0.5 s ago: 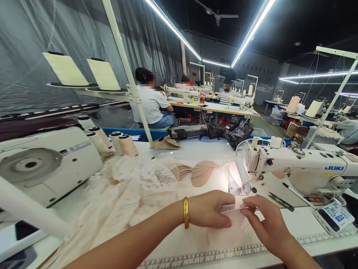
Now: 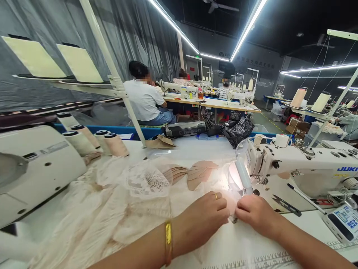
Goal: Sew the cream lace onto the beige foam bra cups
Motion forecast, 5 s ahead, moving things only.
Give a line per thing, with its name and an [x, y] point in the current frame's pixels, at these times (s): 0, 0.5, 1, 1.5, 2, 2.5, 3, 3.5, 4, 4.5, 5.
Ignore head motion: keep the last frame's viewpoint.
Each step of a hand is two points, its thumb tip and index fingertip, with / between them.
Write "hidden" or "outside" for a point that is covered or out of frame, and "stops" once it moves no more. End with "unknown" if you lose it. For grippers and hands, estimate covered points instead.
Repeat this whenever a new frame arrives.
beige foam bra cup: [232, 205] [239, 205] [240, 205] [239, 194] [239, 191] [238, 186] [229, 205] [242, 227] [243, 224] [247, 224] [250, 226]
cream lace piece: [219, 191] [220, 194] [219, 196] [217, 192] [217, 193] [215, 195] [211, 204] [218, 210] [219, 207] [223, 209] [228, 211]
left hand: [222, 216]/[219, 221] [231, 205]/[231, 212] [238, 207]/[236, 211] [241, 196]/[238, 199] [240, 195]/[240, 199] [238, 193]/[237, 196] [250, 261]/[250, 237] [233, 218]/[238, 211] [225, 198]/[229, 209] [239, 210]/[241, 208] [245, 209]/[251, 211]
right hand: [241, 207]/[241, 216] [253, 203]/[246, 209] [253, 203]/[245, 207] [253, 199]/[246, 201] [254, 202]/[246, 204] [254, 198]/[246, 200] [238, 205]/[240, 193] [258, 233]/[257, 213] [254, 230]/[259, 212] [256, 228]/[261, 206] [255, 230]/[263, 207]

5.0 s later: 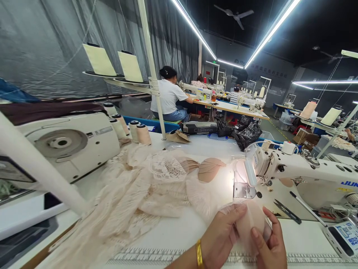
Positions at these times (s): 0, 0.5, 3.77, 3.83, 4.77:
beige foam bra cup: [251, 222] [252, 223] [245, 200] stops
cream lace piece: [232, 205] [233, 206] [243, 211] [244, 210] [241, 204]
left hand: [249, 204]/[254, 208] [253, 207]/[255, 210] [229, 203]/[234, 203] [229, 202]/[234, 203] [234, 203]/[237, 201]
right hand: [256, 227]/[264, 209] [258, 226]/[266, 209] [263, 201]/[255, 201] [264, 199]/[255, 197] [258, 202]/[252, 198]

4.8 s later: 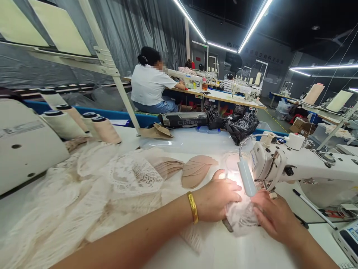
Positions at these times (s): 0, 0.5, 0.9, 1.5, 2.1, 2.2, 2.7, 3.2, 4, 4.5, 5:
beige foam bra cup: [241, 206] [241, 205] [244, 206] [241, 201] [240, 201] [240, 201] [240, 201] [240, 201] [241, 198] [240, 191] [237, 177]
cream lace piece: [238, 213] [236, 207] [237, 207] [234, 204] [233, 204] [233, 204] [233, 205] [233, 205] [230, 197] [230, 194] [223, 190]
left hand: [229, 210]/[233, 208] [235, 244]/[229, 210] [226, 215]/[230, 213] [229, 198]/[236, 207] [226, 196]/[235, 204] [226, 197]/[235, 203] [227, 199]/[235, 205] [227, 199]/[236, 205] [232, 205]/[230, 211] [238, 208]/[233, 214] [239, 188]/[237, 191]
right hand: [258, 210]/[251, 204] [262, 201]/[253, 203] [266, 206]/[261, 212] [255, 202]/[247, 200] [259, 199]/[253, 196] [261, 197]/[257, 196] [262, 194]/[259, 194] [262, 195]/[259, 195] [258, 206]/[253, 206] [254, 210]/[250, 215] [253, 203]/[247, 201]

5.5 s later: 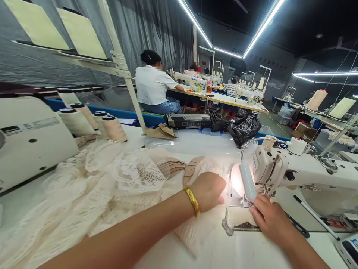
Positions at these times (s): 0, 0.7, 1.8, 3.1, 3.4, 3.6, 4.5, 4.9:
beige foam bra cup: [224, 181] [232, 188] [234, 197] [190, 211] [164, 144] [103, 124] hidden hidden
cream lace piece: [211, 191] [222, 193] [212, 201] [194, 212] [164, 148] [99, 134] [76, 166] [76, 166]
black thread snips: [298, 226] [298, 226] [298, 226] [298, 226] [291, 225] [285, 229] [239, 257] [287, 230]
cream lace piece: hidden hidden hidden hidden [137, 223] [137, 223] outside [208, 228]
left hand: [220, 197]/[217, 197] [241, 200]/[241, 203] [225, 204]/[226, 206] [172, 189]/[174, 193] [148, 128]/[153, 128] [128, 103]/[138, 90] outside/[230, 216] [193, 224]/[203, 213]
right hand: [253, 208]/[247, 204] [254, 208]/[247, 205] [240, 227]/[232, 228] outside [297, 234]/[294, 219] unknown

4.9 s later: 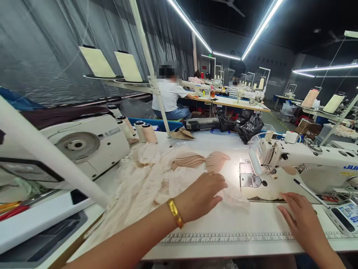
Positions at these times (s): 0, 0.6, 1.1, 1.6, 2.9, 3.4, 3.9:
black thread snips: [284, 197] [306, 200] stops
cream lace piece: [227, 200] [225, 212] [235, 214] [235, 217] [236, 205] [234, 220] [233, 174]
beige foam bra cup: [216, 162] [216, 162] [216, 162] [216, 162] [232, 178] [235, 213] [237, 177]
left hand: [217, 194]/[223, 188] [223, 199]/[224, 207] [222, 214]/[219, 230] [231, 205]/[242, 189] [235, 164]/[232, 170] [247, 206]/[255, 186] [230, 181]/[229, 188]
right hand: [282, 208]/[280, 196] [237, 207]/[240, 208] [244, 196]/[243, 201] [243, 198]/[241, 203] [249, 184]/[247, 188] [249, 201]/[246, 197] [251, 191]/[243, 190]

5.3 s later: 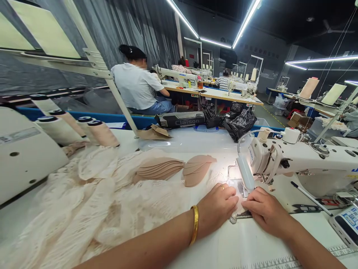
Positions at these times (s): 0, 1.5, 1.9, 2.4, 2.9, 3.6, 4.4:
cream lace piece: [227, 193] [229, 182] [229, 179] [224, 178] [222, 209] [217, 237] [232, 241]
beige foam bra cup: [236, 203] [240, 187] [238, 183] [234, 182] [233, 216] [222, 261] outside
left hand: [236, 202]/[232, 209] [240, 196]/[242, 196] [238, 190]/[241, 192] [229, 187]/[237, 189] [196, 221]/[203, 205] [218, 230]/[227, 223] outside
right hand: [253, 205]/[242, 209] [254, 201]/[245, 202] [254, 198]/[245, 196] [250, 197]/[245, 196] [244, 216]/[247, 197] [236, 252]/[235, 226] [253, 229]/[251, 218]

